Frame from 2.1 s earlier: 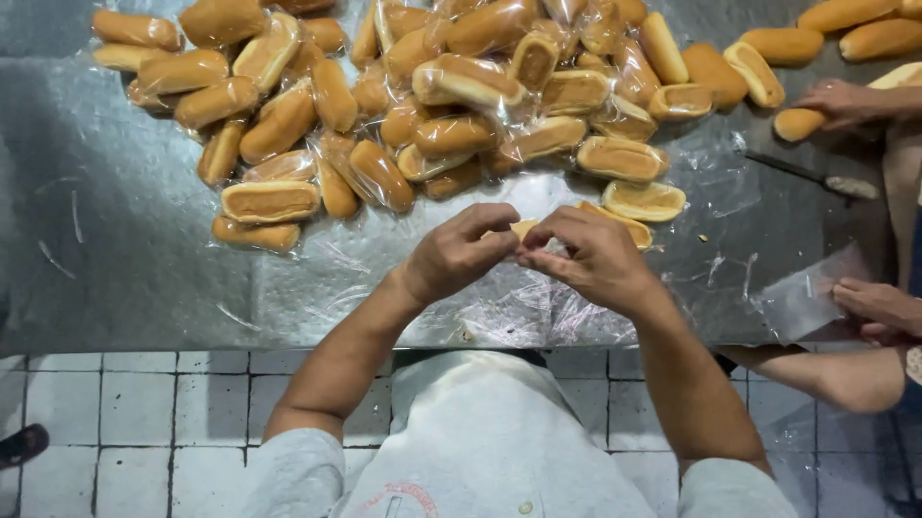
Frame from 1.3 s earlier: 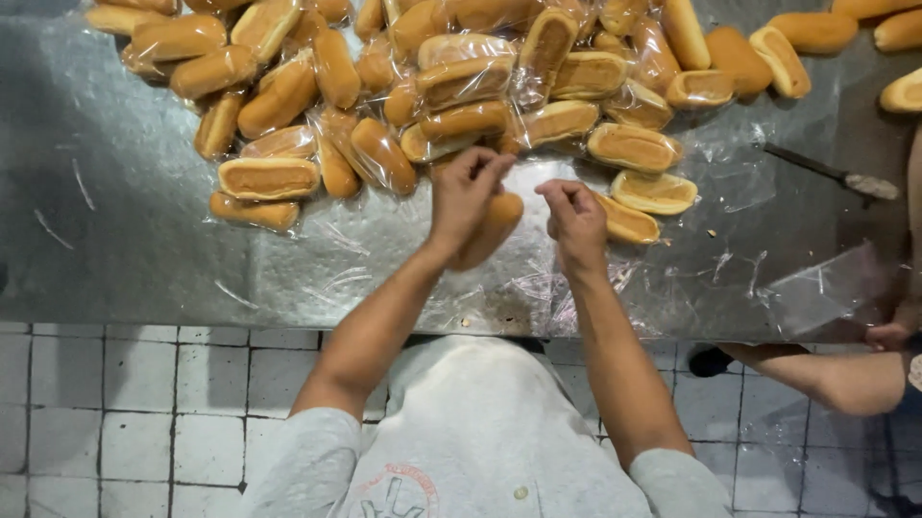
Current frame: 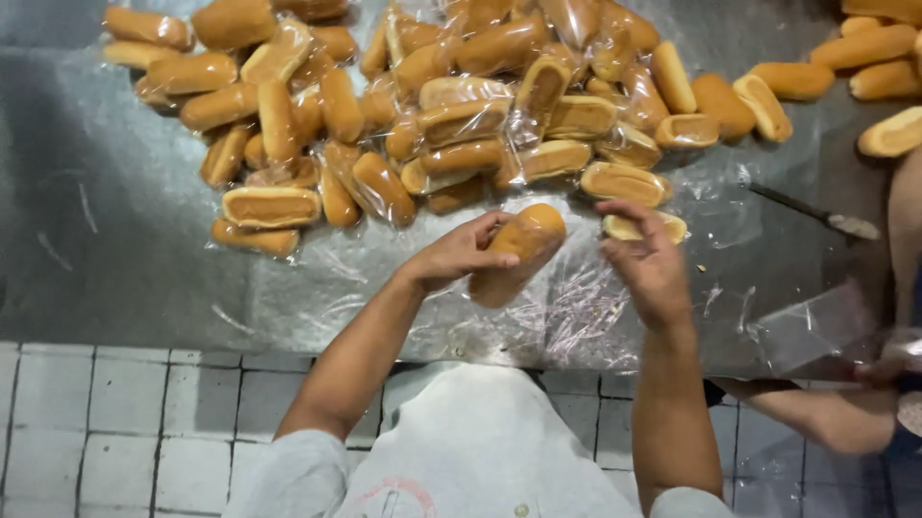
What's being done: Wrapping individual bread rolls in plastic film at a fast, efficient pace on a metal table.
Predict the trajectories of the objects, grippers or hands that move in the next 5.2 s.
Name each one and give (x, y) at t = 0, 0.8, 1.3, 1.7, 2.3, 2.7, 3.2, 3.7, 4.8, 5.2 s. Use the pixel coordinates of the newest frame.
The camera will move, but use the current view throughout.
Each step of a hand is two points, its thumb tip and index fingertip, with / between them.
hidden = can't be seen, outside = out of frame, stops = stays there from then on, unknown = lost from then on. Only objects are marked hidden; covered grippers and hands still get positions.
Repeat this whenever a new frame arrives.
bread roll in plastic film: (516, 255) (490, 236) (506, 254) (527, 247) (532, 234) (502, 238) (524, 204) (511, 220) (525, 224) (498, 231)
left hand: (517, 268)/(526, 224) (502, 268)/(490, 222) (504, 279)/(508, 235) (516, 248)/(512, 236) (536, 248)/(527, 251) (521, 233)/(521, 229) (535, 235)/(536, 229) (515, 241)/(513, 241) (522, 254)/(518, 246) (506, 238)/(510, 234)
right hand: (596, 246)/(610, 203) (509, 262)/(516, 260) (549, 256)/(559, 229) (559, 248)/(566, 237) (527, 262)/(533, 253) (601, 252)/(601, 258) (532, 251)/(542, 247) (528, 244)/(529, 241) (519, 259)/(525, 255) (564, 248)/(568, 247)

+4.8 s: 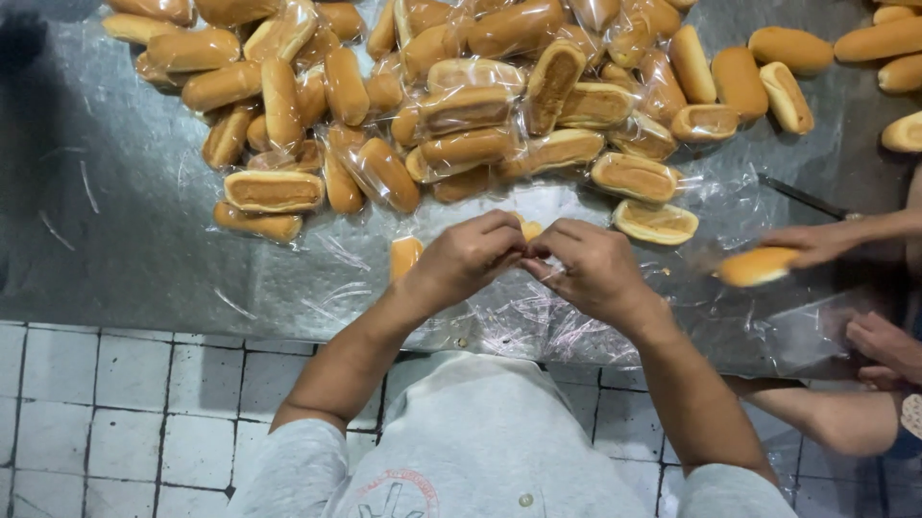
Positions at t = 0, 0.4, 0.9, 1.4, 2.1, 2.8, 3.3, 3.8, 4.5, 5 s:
bread roll in plastic film: (529, 232) (506, 235) (532, 233) (556, 247) (518, 245) (289, 56) stops
bread roll in plastic film: hidden hidden hidden hidden hidden (487, 237) (498, 258) (505, 257) (553, 227) (484, 262)
left hand: (524, 255)/(520, 247) (509, 239)/(512, 235) (529, 253)/(527, 245) (543, 220)/(536, 213) (499, 261)/(492, 252) (404, 248)/(394, 229) (497, 260)/(505, 221) (501, 290)/(506, 242) (529, 239)/(539, 212) (501, 251)/(497, 240)
right hand: (521, 261)/(528, 257) (568, 251)/(572, 249) (527, 257)/(533, 253) (717, 251)/(714, 246) (534, 274)/(536, 275) (501, 268)/(516, 241) (532, 246)/(543, 208) (560, 239)/(563, 228) (566, 249)/(563, 240) (520, 253)/(519, 246)

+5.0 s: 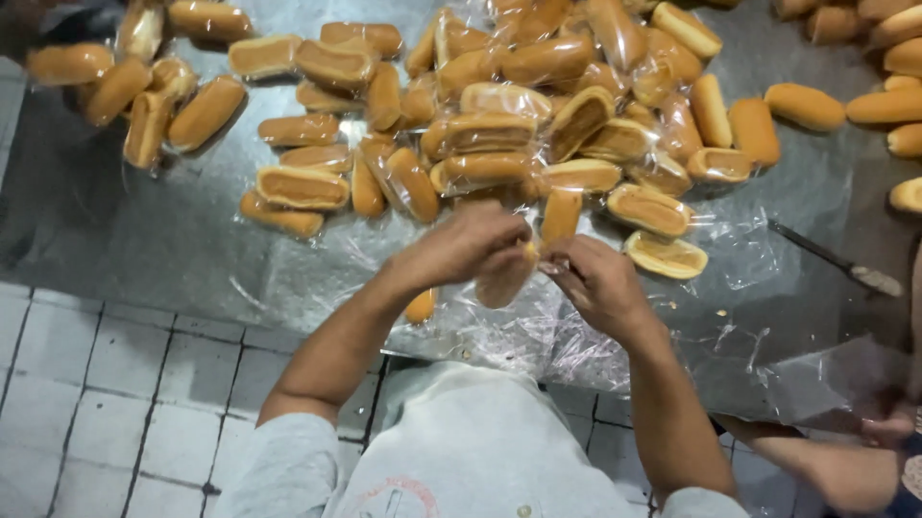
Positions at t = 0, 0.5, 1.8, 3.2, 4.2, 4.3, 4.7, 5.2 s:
bread roll in plastic film: (506, 272) (482, 270) hidden (552, 254) (400, 131) (362, 78) stops
bread roll in plastic film: (560, 217) (560, 217) (560, 217) (560, 217) (541, 249) (548, 244) (557, 289) (560, 288)
left hand: (523, 263)/(521, 252) (502, 242)/(501, 238) (539, 281)/(547, 268) (550, 229)/(541, 230) (368, 183)/(359, 173) (413, 201)/(395, 183) (552, 312)/(569, 278) (535, 285)/(537, 273)
right hand: (541, 267)/(541, 260) (538, 262)/(537, 254) (533, 305)/(539, 296) (618, 263)/(618, 256) (544, 275)/(549, 290) (555, 275)/(558, 279) (644, 273)/(661, 264) (575, 289)/(574, 278)

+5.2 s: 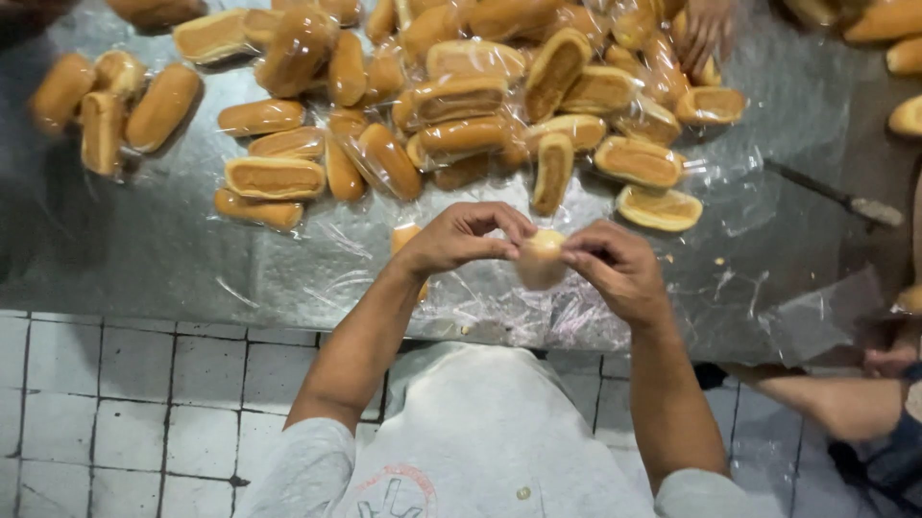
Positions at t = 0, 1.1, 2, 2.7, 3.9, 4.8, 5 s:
bread roll in plastic film: (542, 258) (500, 240) (504, 244) (229, 89) stops
bread roll in plastic film: (552, 176) (552, 176) (552, 176) (518, 213) (568, 266) (509, 200) (501, 227)
left hand: (520, 255)/(521, 242) (524, 266)/(528, 250) (486, 259)/(480, 251) (490, 262)/(485, 194) (523, 264)/(516, 264) (497, 188)/(490, 191) (485, 262)/(480, 239)
right hand: (562, 254)/(560, 243) (519, 279)/(533, 278) (516, 266)/(516, 269) (529, 208)/(524, 240) (523, 277)/(532, 269) (536, 212)/(540, 206) (512, 264)/(514, 264)

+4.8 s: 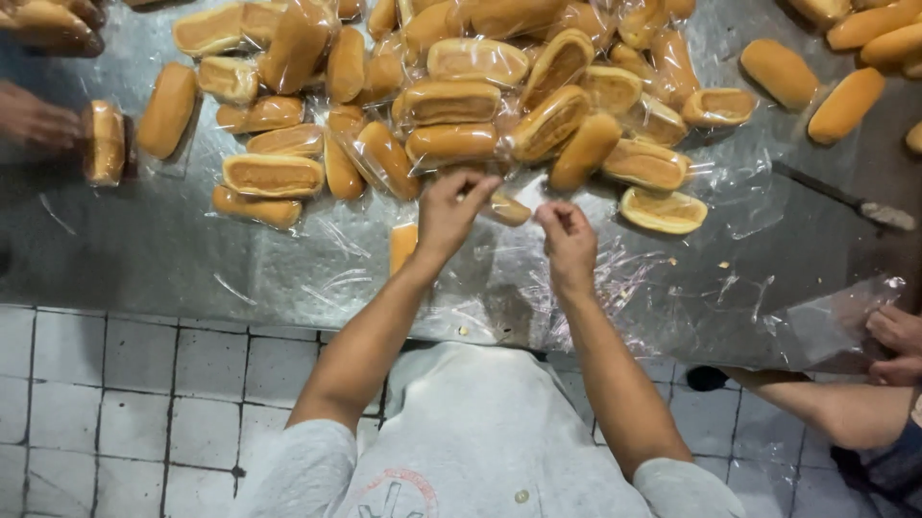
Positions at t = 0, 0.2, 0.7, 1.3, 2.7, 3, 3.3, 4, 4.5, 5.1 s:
bread roll in plastic film: (403, 252) (403, 252) (403, 252) (403, 252) (403, 252) (403, 252) (403, 252) (403, 252) (331, 187) (472, 214)
bread roll in plastic film: (504, 209) (500, 236) (259, 10) stops
bread roll in plastic film: (585, 151) (585, 151) (577, 155) (527, 252) (522, 261) (490, 260) (500, 218) (287, 33) hidden hidden
left hand: (498, 186)/(492, 188) (485, 260)/(481, 236) (379, 165)/(341, 150) (521, 282)/(530, 217) (507, 230)/(502, 230) (509, 198)/(501, 204) (490, 236)/(482, 233) (370, 220)/(359, 215) (340, 189)/(336, 181) (464, 201)/(479, 212)
right hand: (537, 211)/(542, 205) (513, 262)/(515, 262) (556, 179)/(574, 181) (571, 248)/(595, 195) (710, 260)/(700, 266) (536, 233)/(536, 228) (523, 253)/(530, 253) (652, 406)/(658, 396) (640, 332)/(643, 300) (491, 269)/(505, 257)

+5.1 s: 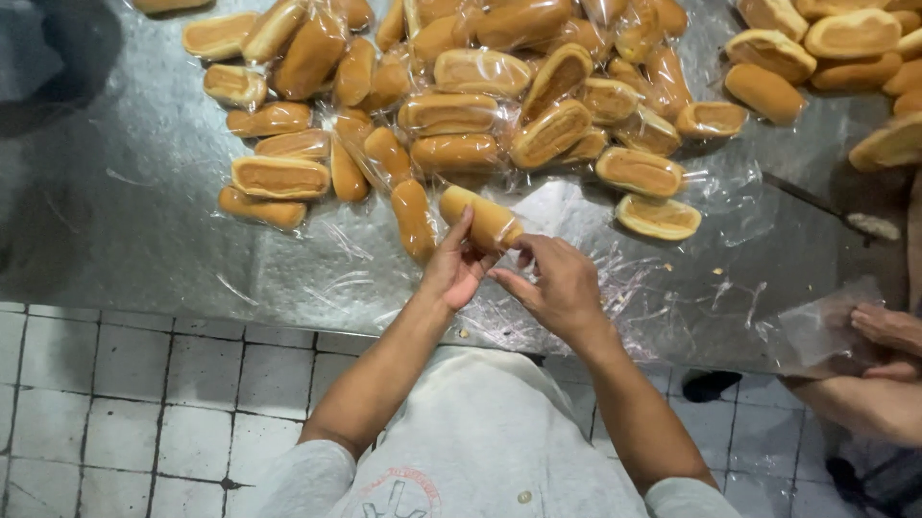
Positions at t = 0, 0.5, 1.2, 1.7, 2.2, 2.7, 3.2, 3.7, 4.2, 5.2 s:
bread roll in plastic film: (480, 217) (534, 257) (571, 252) (562, 264) (610, 249) (605, 260) (579, 235) (509, 263) outside outside
bread roll in plastic film: hidden hidden hidden hidden (518, 85) (518, 85) (518, 85) (518, 85) (436, 92) (605, 263)
left hand: (470, 208)/(484, 219) (508, 285)/(510, 290) (532, 251)/(536, 240) (528, 252)/(527, 245) (542, 275)/(537, 272) (538, 278)/(537, 270) (545, 185)/(543, 188) (499, 307)/(508, 274) (342, 187)/(339, 180) (550, 269)/(544, 268)
right hand: (498, 271)/(511, 259) (529, 276)/(533, 271) (578, 263)/(580, 258) (541, 279)/(546, 264) (562, 273)/(562, 265) (564, 296)/(563, 297) (581, 220)/(577, 224) (524, 287)/(524, 282) (502, 150)/(511, 155) (571, 285)/(572, 283)

